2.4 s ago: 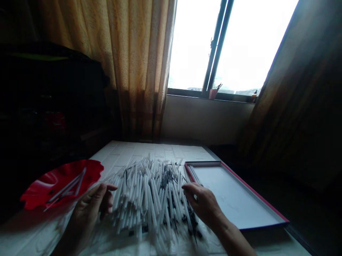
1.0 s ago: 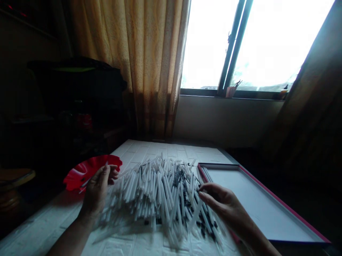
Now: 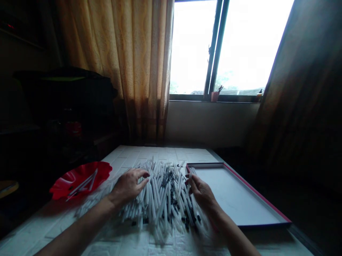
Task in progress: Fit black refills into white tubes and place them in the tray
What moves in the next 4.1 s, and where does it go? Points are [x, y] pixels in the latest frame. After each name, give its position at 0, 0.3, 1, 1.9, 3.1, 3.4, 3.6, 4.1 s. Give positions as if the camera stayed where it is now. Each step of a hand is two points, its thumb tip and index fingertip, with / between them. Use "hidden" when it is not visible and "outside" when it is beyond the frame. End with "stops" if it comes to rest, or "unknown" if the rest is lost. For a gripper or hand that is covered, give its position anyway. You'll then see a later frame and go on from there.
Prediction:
white pen tube: hidden hidden hidden hidden hidden [178, 186] [184, 191] [173, 199]
left hand: [147, 179]/[149, 178] [170, 176]/[168, 171] [157, 172]/[159, 176] [154, 171]/[152, 177] [100, 200]/[103, 200] [101, 206]/[106, 201] [113, 200]/[117, 197] [171, 213]/[172, 210]
right hand: [188, 178]/[184, 180] [187, 182]/[183, 183] [187, 187]/[182, 191] [182, 192]/[176, 186] [173, 200]/[169, 204] [178, 195]/[174, 192] [185, 189]/[182, 179] [171, 198]/[169, 200]

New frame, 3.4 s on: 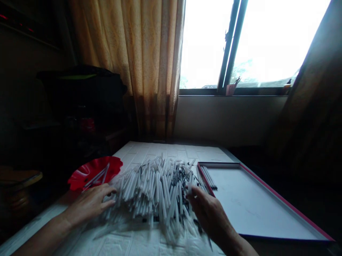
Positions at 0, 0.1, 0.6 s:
white pen tube: [190, 186] [198, 192] [185, 200]
left hand: [113, 199]/[118, 194] [124, 195]/[127, 192] [184, 214]/[184, 210]
right hand: [191, 196]/[186, 192] [199, 190]/[195, 179] [184, 199]/[181, 201]

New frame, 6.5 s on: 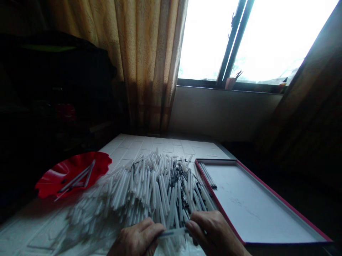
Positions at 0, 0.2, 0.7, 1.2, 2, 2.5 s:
white pen tube: [173, 232] [172, 230] [172, 229] [172, 214] [177, 211] [173, 218]
right hand: [186, 221]/[195, 240] [187, 225]/[190, 231] [183, 232]/[179, 221] [185, 220]/[185, 230] [187, 223]/[175, 216] [186, 228]/[173, 225]

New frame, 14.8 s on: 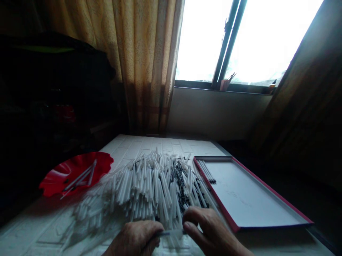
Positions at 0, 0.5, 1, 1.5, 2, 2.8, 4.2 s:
white pen tube: [169, 232] [165, 228] [169, 228] [172, 215] [179, 208] [172, 224] [169, 226]
left hand: [157, 239]/[164, 240] [144, 222]/[151, 219] [92, 212]/[99, 210] [125, 201]/[129, 196] [161, 204]/[161, 202] [165, 223]/[168, 229] [161, 213]/[152, 239]
right hand: [183, 225]/[187, 231] [184, 229]/[177, 234] [182, 233]/[174, 233] [183, 224]/[177, 224] [186, 216]/[178, 212] [184, 227]/[177, 229] [177, 229]/[174, 234]

